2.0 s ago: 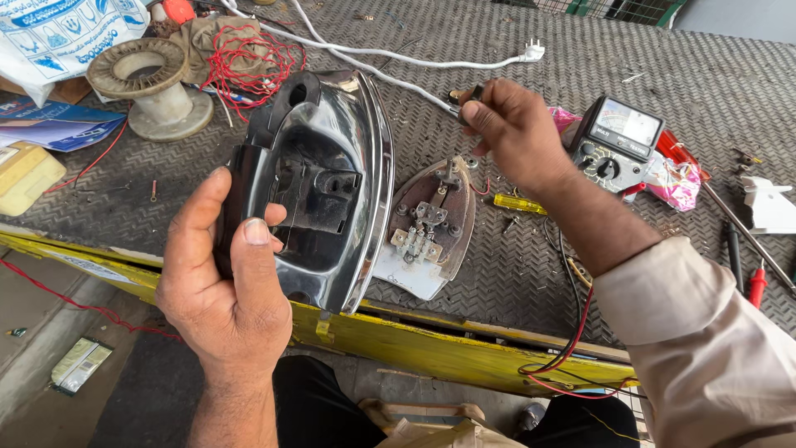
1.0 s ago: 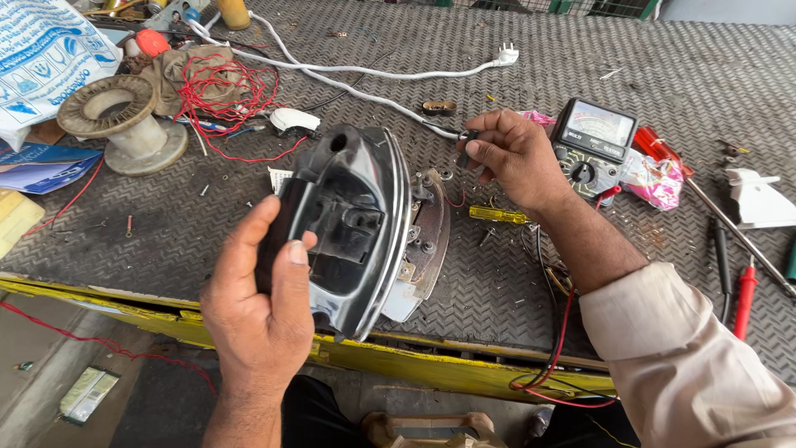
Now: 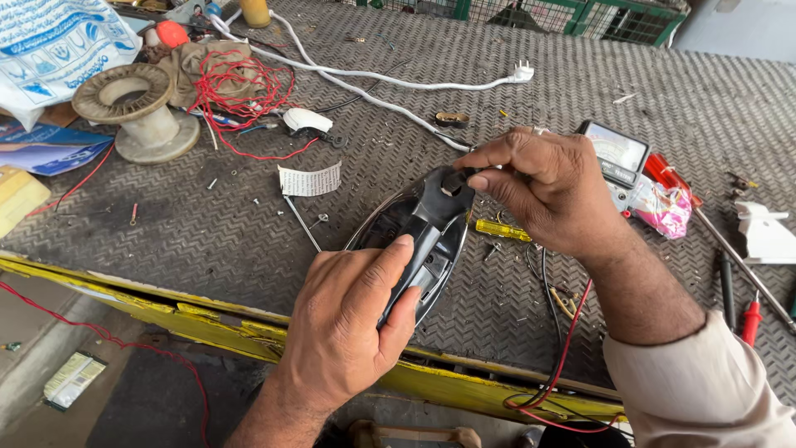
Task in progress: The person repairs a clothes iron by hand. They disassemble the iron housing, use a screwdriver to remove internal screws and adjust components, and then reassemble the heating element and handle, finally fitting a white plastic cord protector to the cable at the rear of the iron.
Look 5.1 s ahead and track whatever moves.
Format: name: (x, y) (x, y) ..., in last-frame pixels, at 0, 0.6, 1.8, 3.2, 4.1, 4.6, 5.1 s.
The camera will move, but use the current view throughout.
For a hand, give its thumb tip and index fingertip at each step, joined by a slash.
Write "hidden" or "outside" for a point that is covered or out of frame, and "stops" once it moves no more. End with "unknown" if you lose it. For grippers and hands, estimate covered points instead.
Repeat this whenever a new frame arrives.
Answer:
black iron housing with handle: (414, 249) (392, 227) (403, 236) (389, 256) (331, 308) (321, 247) (339, 223)
metal iron soleplate: (419, 254) (419, 254) (419, 254) (421, 283) (364, 229) (327, 194) (347, 178)
black rubber cord sleeve: (466, 175) (497, 127) hidden hidden (460, 186) stops
left hand: (416, 297)/(406, 238) (359, 234)/(344, 189) (389, 227)/(377, 193) (386, 319)/(306, 240) (300, 337)/(274, 305) (294, 280)/(270, 231) (307, 244)/(293, 193)
right hand: (471, 183)/(471, 167) (509, 114)/(515, 114) (473, 182)/(471, 171) (431, 185)/(416, 183) (398, 346)/(389, 245) (374, 320)/(397, 230) (385, 326)/(407, 216)

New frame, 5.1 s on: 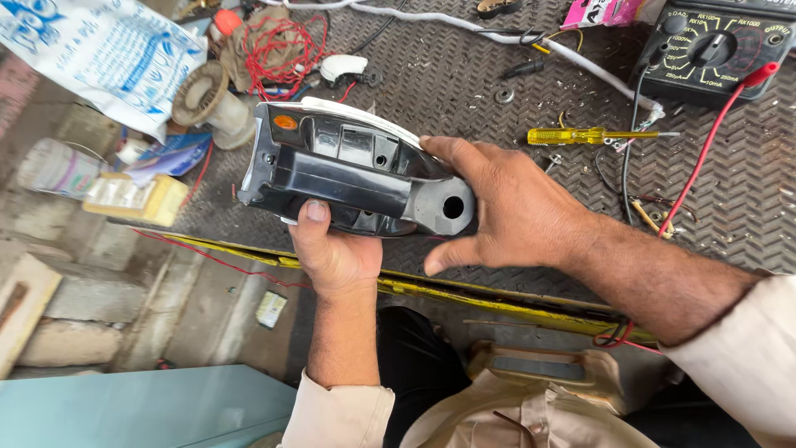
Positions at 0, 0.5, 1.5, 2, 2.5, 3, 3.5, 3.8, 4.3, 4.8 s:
black iron housing with handle: (354, 174) (356, 133) (346, 119) (356, 124) (295, 157) (240, 256) (272, 334) (282, 365) (267, 373) (260, 382)
metal iron soleplate: (363, 118) (398, 71) (398, 59) (397, 64) (192, 214) (93, 354) (148, 414) (172, 423) (294, 301) (281, 306)
left hand: (318, 207)/(309, 155) (314, 155)/(312, 99) (268, 152)/(305, 93) (275, 159)/(322, 105) (271, 234)/(270, 87) (165, 351)/(239, 175) (186, 422)/(270, 261) (192, 437)/(279, 287) (201, 444)/(272, 281) outside/(250, 295)
right hand: (433, 270)/(436, 141) (414, 240)/(437, 110) (393, 221)/(434, 104) (400, 248)/(421, 109) (356, 276)/(382, 133) (316, 374)/(353, 228) outside/(360, 314) outside/(351, 348) outside/(372, 371) outside/(372, 377)

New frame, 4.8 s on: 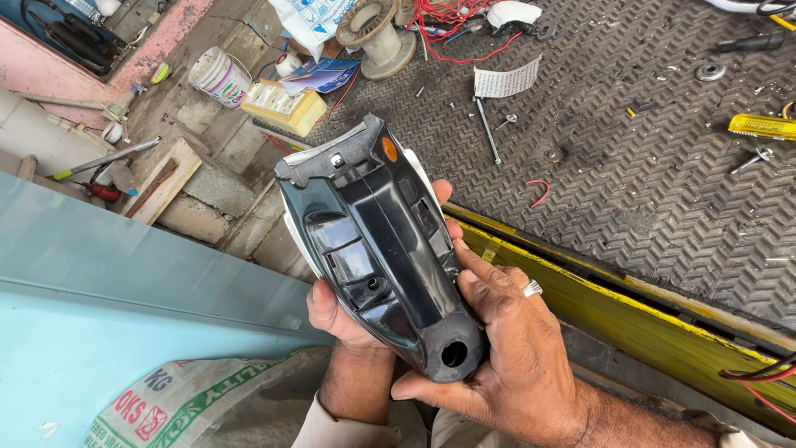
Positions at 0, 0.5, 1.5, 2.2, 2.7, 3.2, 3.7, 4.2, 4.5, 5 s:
black iron housing with handle: (379, 246) (380, 243) (423, 237) (424, 233) (425, 250) (443, 235) (452, 232) (455, 232) stops
metal iron soleplate: (423, 180) (426, 182) (471, 188) (484, 194) (473, 199) (495, 185) (504, 178) (512, 179) (513, 179) (395, 226)
screw with washer: (754, 159) (754, 159) (754, 159) (754, 159) (679, 188) (610, 215) (529, 259) (523, 250) hidden hidden
left hand: (315, 284)/(389, 176) (316, 280)/(382, 176) (374, 283)/(433, 179) (382, 281)/(439, 173) (376, 288)/(455, 189) (387, 271)/(470, 177) (399, 269)/(473, 191) (399, 272)/(454, 245) (403, 272)/(454, 238) (406, 273)/(458, 239)
right hand: (408, 400)/(473, 281) (403, 394)/(473, 276) (435, 387)/(512, 261) outside (774, 147)/(768, 137) (635, 226)/(616, 208) (544, 259)/(531, 258) (532, 252)/(517, 252) (521, 253)/(519, 249) (524, 250)/(528, 239)

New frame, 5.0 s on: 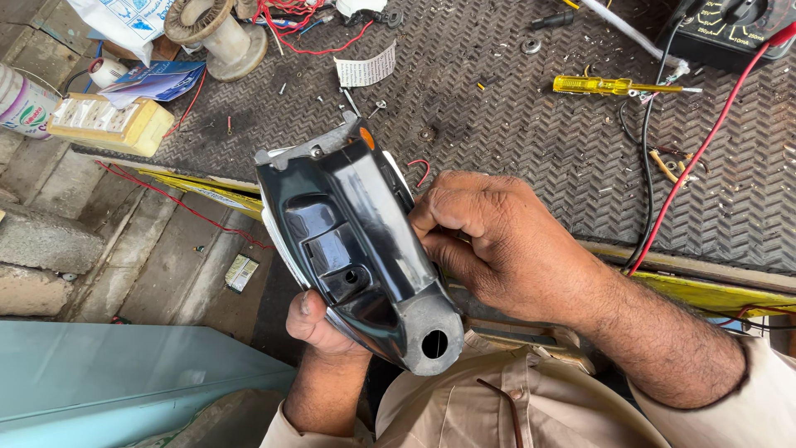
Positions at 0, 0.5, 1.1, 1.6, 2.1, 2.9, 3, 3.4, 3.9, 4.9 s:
black iron housing with handle: (356, 243) (393, 244) (404, 248) (419, 252) (429, 244) (485, 209) (497, 201) (494, 197) (476, 204) (462, 169)
metal iron soleplate: (284, 249) (307, 256) (324, 271) (338, 272) (344, 258) (363, 221) (375, 214) (373, 209) (367, 215) (390, 220)
left hand: (307, 298)/(356, 248) (339, 295)/(387, 240) (346, 301)/(409, 235) (356, 302)/(413, 244) (359, 282)/(429, 250) (380, 255)/(468, 226) (393, 245)/(463, 224) (394, 238)/(449, 251) (388, 244)/(462, 219) (385, 169)/(482, 144)
right hand: (422, 250)/(424, 239) (450, 246)/(439, 228) (460, 260)/(448, 248) (469, 259)/(474, 259) (499, 275)/(506, 267) (527, 230)/(539, 234) (527, 245)/(546, 240) (522, 262)/(554, 251) (514, 227)/(526, 224) (505, 169)/(501, 82)

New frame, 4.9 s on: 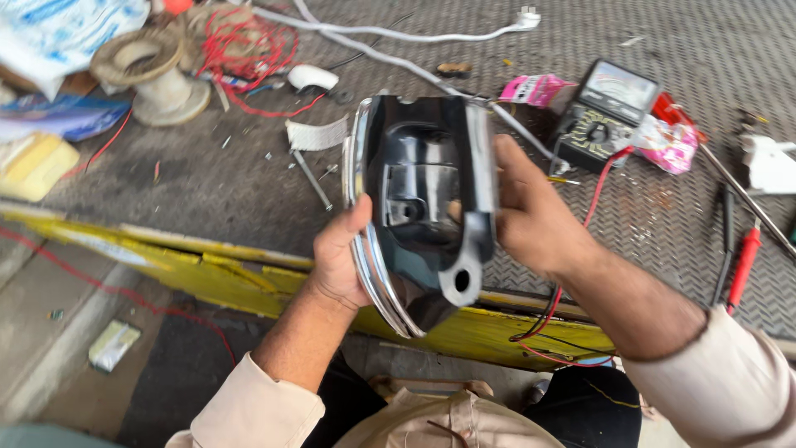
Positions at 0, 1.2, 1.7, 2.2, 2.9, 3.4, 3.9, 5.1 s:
black iron housing with handle: (423, 209) (398, 171) (400, 167) (402, 162) (403, 163) (411, 162) (410, 166) (398, 162)
metal iron soleplate: (357, 249) (411, 234) (415, 228) (416, 224) (415, 225) (438, 200) (442, 191) (430, 198)
yellow tester screwdriver: (557, 179) (557, 179) (557, 179) (557, 179) (557, 179) (514, 154) (481, 81) (375, 131)
left hand: (363, 202)/(437, 192) (358, 122)/(356, 136) (415, 206)/(375, 152) (415, 201)/(377, 146) (417, 201)/(378, 149) (418, 202)/(377, 150) (416, 209)/(371, 153) (414, 210)/(373, 155)
right hand: (455, 212)/(454, 148) (416, 172)/(445, 144) (419, 170)/(447, 141) (421, 167)/(445, 149) (427, 164)/(445, 149) (534, 152)/(513, 144) (493, 119)/(512, 68) (423, 160)/(437, 122)

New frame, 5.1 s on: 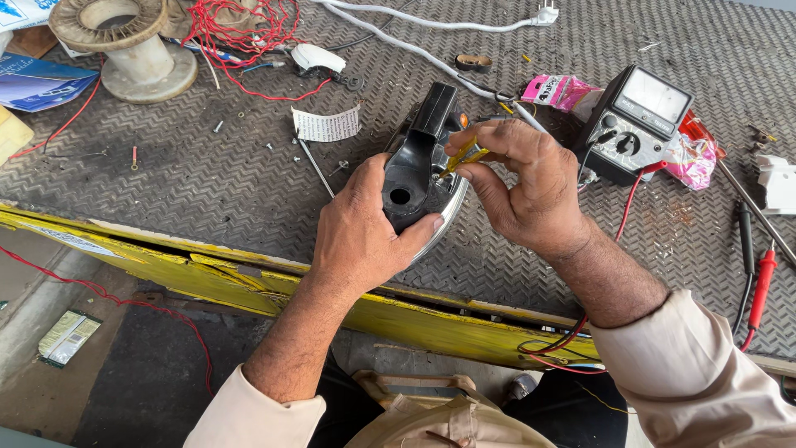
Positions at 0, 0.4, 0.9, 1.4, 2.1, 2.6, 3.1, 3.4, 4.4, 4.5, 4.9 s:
black iron housing with handle: (420, 168) (420, 168) (419, 168) (417, 170) (416, 169) (416, 169) (417, 171) (415, 171) (421, 168) (420, 169) (417, 185)
metal iron soleplate: (453, 209) (452, 209) (453, 206) (450, 210) (446, 215) (446, 216) (449, 215) (447, 217) (453, 215) (452, 216) (450, 230)
yellow tester screwdriver: (465, 154) (461, 152) (454, 151) (446, 149) (439, 149) (437, 149) (441, 155) (441, 154) (457, 142) (453, 152) (451, 161)
right hand: (458, 171)/(487, 133) (448, 170)/(482, 134) (450, 164)/(473, 124) (431, 161)/(456, 121) (430, 162)/(450, 130) (421, 158)/(446, 135) (441, 140)/(464, 132) (433, 124)/(460, 126) (443, 117)/(469, 112) (438, 113)/(463, 108) (442, 130)/(468, 131)

